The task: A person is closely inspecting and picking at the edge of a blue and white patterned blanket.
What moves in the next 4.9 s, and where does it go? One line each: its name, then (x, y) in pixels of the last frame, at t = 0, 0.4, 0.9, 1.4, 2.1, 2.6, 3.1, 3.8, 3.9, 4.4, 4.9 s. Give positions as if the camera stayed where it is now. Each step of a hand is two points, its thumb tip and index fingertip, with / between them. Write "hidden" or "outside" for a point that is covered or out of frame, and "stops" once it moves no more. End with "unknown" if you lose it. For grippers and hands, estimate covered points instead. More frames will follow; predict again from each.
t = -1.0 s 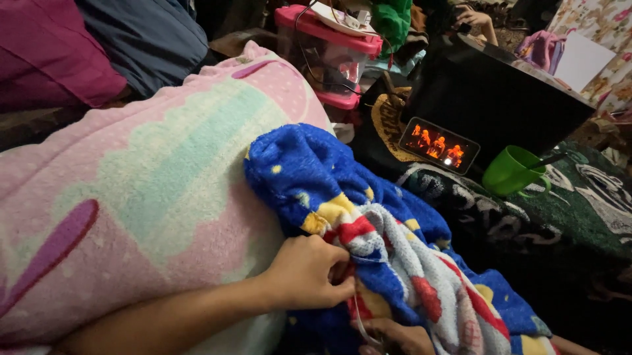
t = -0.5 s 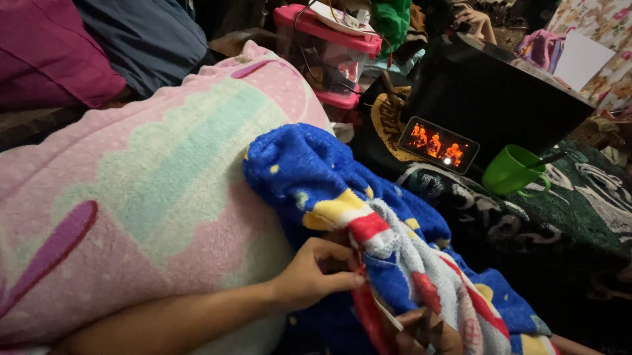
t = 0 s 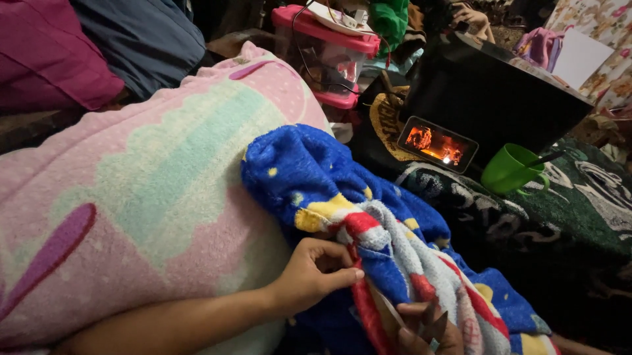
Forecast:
small thread snips: (433, 333) (436, 334) (435, 334) hidden hidden (389, 312) (395, 325) (396, 327) (396, 327) (398, 330) (388, 326)
left hand: (364, 274)/(344, 280) (365, 275)/(348, 283) (364, 276)/(350, 282) (364, 276)/(351, 282) (363, 273)/(351, 281) (365, 279)/(353, 285) (367, 280)/(356, 287) (366, 281)/(354, 289) (366, 281)/(354, 289) (366, 282)/(355, 289) (366, 279)/(357, 284)

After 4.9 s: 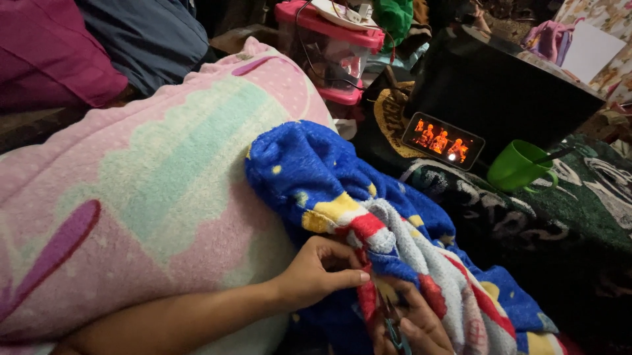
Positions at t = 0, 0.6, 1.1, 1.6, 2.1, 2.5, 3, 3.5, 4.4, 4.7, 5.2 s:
small thread snips: (392, 324) (391, 323) (390, 324) (389, 324) (388, 317) (387, 315) (394, 321) (392, 322) (392, 319) (394, 321) (382, 339)
left hand: (370, 278)/(361, 282) (369, 279)/(357, 283) (369, 287)/(361, 289) (373, 292)/(363, 294) (373, 294)/(363, 297) (372, 294)/(362, 297) (370, 290)/(359, 288) (371, 293)/(359, 293) (371, 295)/(362, 294) (370, 294)/(360, 294) (376, 283)/(357, 284)
right hand: (400, 318)/(380, 273) (398, 315)/(380, 277) (397, 318)/(395, 307) (393, 319)/(399, 311) (390, 319)/(399, 311) (390, 317)/(399, 310) (398, 317)/(404, 307) (395, 317)/(403, 313) (392, 311)/(404, 313) (397, 316)/(400, 308) (386, 329)/(378, 284)

